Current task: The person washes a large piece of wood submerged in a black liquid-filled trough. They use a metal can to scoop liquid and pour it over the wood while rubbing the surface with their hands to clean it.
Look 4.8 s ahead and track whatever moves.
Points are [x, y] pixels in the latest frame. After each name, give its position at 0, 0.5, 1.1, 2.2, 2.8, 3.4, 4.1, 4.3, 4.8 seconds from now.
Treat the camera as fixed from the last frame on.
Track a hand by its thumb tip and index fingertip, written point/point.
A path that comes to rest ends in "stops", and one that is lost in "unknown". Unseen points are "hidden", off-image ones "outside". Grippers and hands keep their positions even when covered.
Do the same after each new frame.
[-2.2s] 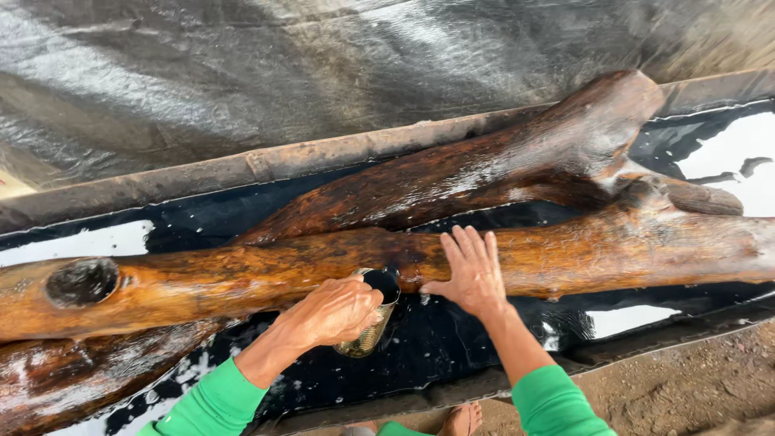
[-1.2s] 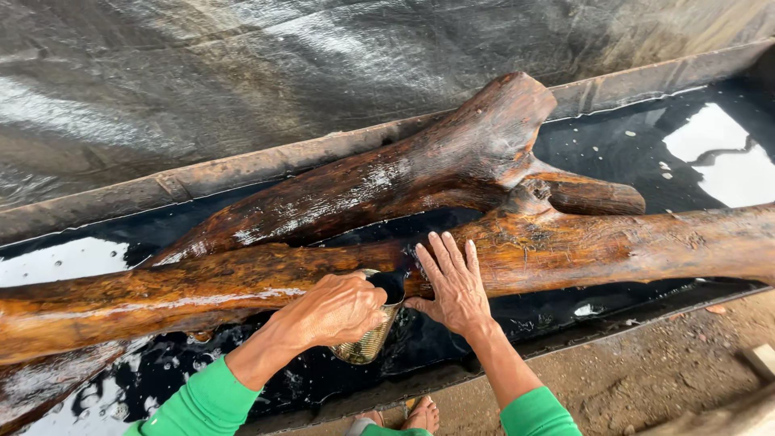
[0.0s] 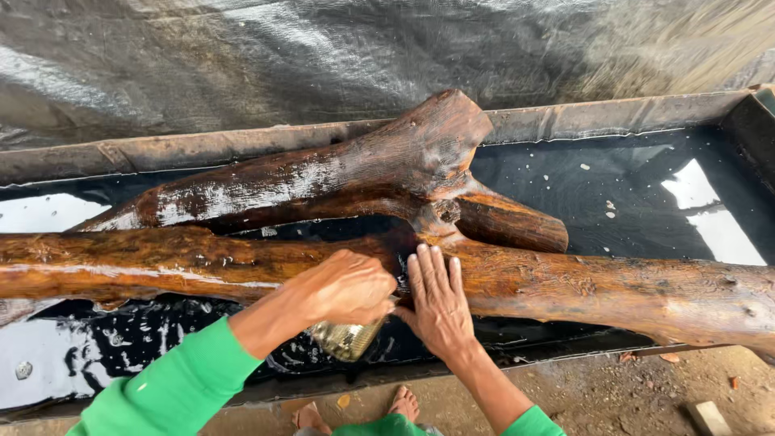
ribbed metal can: [351, 327] [402, 273] [378, 292] [234, 338] [243, 323] [277, 332] [313, 322] [330, 321] [348, 316]
left hand: [386, 308]/[365, 300] [437, 248]/[415, 241] [405, 263]/[377, 260] [270, 348]/[264, 352] [277, 340]/[271, 343] [265, 356]/[259, 359] [306, 339]/[289, 337] [324, 332]/[307, 329] [349, 319]/[333, 317]
right hand: [393, 311]/[415, 256] [417, 307]/[454, 236] [423, 305]/[455, 232] [455, 316]/[484, 236] [451, 316]/[482, 237] [448, 318]/[478, 238] [441, 310]/[476, 236] [438, 310]/[473, 236] [435, 311]/[472, 237]

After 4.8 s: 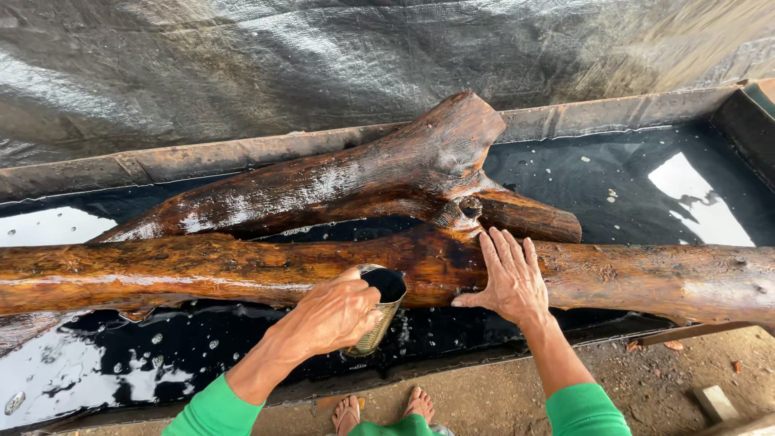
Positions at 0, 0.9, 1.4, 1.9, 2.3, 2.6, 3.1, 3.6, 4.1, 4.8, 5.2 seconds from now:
ribbed metal can: [374, 311] [352, 313] [289, 324] [257, 327] [325, 322] [384, 304] [307, 294] [240, 342] [285, 342] [276, 337] [219, 335]
left hand: [376, 314]/[360, 312] [372, 296]/[347, 297] [310, 300]/[286, 304] [284, 295]/[259, 301] [353, 291]/[331, 294] [417, 279]/[394, 276] [336, 261]/[315, 261] [213, 323]/[211, 345] [268, 333]/[265, 334] [262, 334]/[252, 332] [220, 350]/[215, 344]
right hand: [454, 305]/[487, 231] [456, 304]/[485, 230] [459, 302]/[489, 231] [459, 303]/[491, 231] [456, 303]/[488, 231] [454, 304]/[485, 231] [457, 302]/[490, 231] [474, 302]/[502, 229] [506, 269]/[522, 227] [511, 257]/[529, 222] [503, 259]/[524, 224]

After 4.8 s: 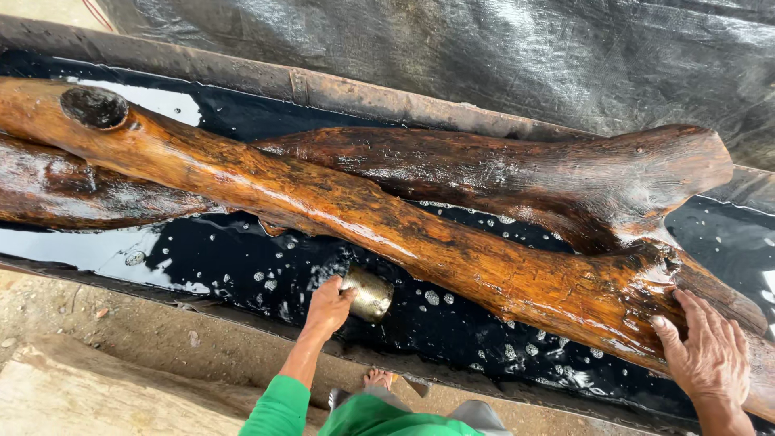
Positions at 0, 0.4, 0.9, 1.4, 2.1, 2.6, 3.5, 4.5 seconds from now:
ribbed metal can: [366, 294] [334, 278] [380, 281] [345, 271] [274, 232] [219, 217] [414, 297] [495, 316]
left hand: [356, 287]/[344, 280] [331, 292]/[329, 285] [375, 284]/[366, 274] [353, 260]/[334, 255] [293, 211]/[275, 209] [251, 192]/[233, 184] [441, 278]/[428, 268] [508, 303]/[490, 287]
right hand: [652, 315]/[683, 285] [641, 314]/[676, 286] [634, 314]/[670, 285] [630, 316]/[668, 290] [626, 305]/[666, 284] [625, 296]/[664, 277] [630, 311]/[668, 282] [656, 306]/[661, 285]

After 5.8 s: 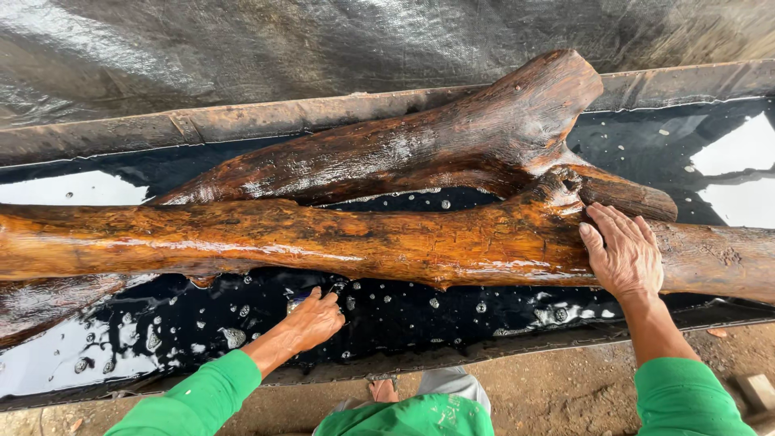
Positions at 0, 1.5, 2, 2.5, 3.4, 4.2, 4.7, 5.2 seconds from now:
ribbed metal can: [299, 305] [418, 287] [366, 287] [290, 295] [236, 319] [279, 306] [331, 307] [353, 293]
left hand: [330, 323]/[327, 321] [429, 287]/[410, 275] [385, 277]/[362, 268] [314, 274]/[286, 269] [247, 314]/[235, 308] [310, 317]/[305, 319] [327, 328]/[313, 328] [352, 308]/[333, 303]

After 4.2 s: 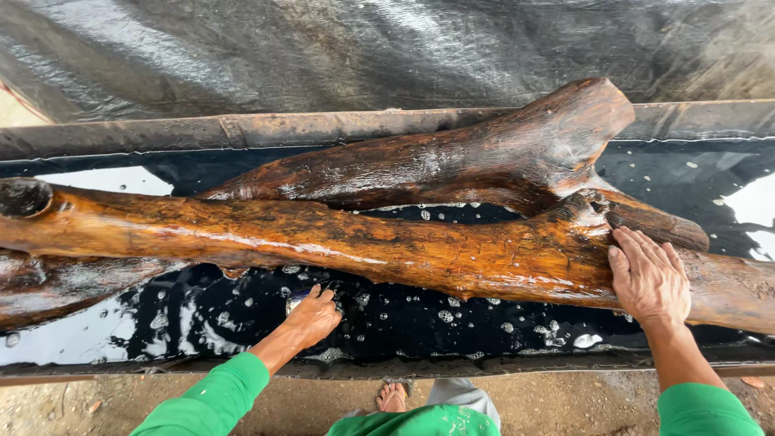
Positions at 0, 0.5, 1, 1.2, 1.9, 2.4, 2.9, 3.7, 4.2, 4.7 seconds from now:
ribbed metal can: [300, 306] [351, 311] [375, 297] [384, 286] [442, 284] [461, 277] [460, 264] [476, 256] [488, 251] [484, 251]
left hand: [329, 320]/[324, 321] [345, 331]/[332, 330] [373, 311]/[356, 304] [388, 299]/[371, 288] [464, 281]/[447, 266] [487, 266]/[472, 256] [480, 255]/[470, 245] [504, 268]/[486, 207] [502, 281]/[492, 212] [487, 285]/[484, 212]
right hand: [614, 249]/[619, 229] [612, 250]/[616, 230] [607, 251]/[616, 230] [605, 252]/[615, 230] [599, 253]/[611, 231] [595, 254]/[610, 231] [595, 253]/[611, 230] [596, 254]/[613, 230] [600, 253]/[614, 231] [604, 251]/[618, 230]

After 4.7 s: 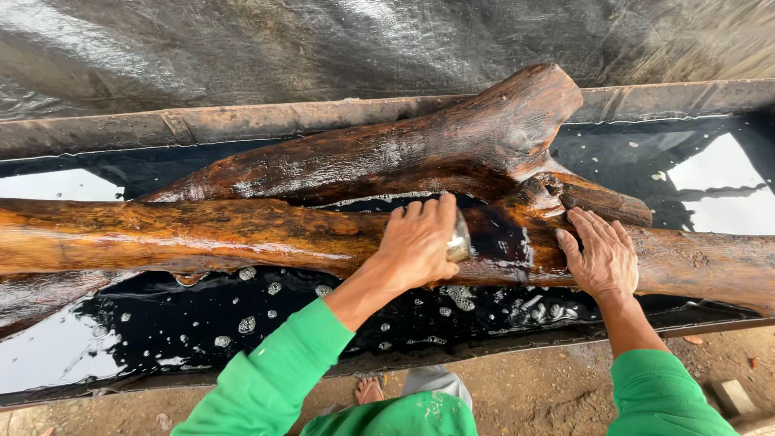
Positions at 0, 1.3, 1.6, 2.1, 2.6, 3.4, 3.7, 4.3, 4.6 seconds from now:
ribbed metal can: [448, 239] [301, 307] [309, 307] [320, 306] [275, 276] [262, 262] [293, 263] [322, 268] [350, 267]
left hand: [453, 272]/[446, 200] [301, 331]/[295, 281] [309, 331]/[307, 282] [320, 332]/[300, 283] [293, 306]/[246, 260] [278, 287]/[230, 245] [307, 292]/[264, 242] [332, 298]/[300, 241] [357, 301]/[327, 240]

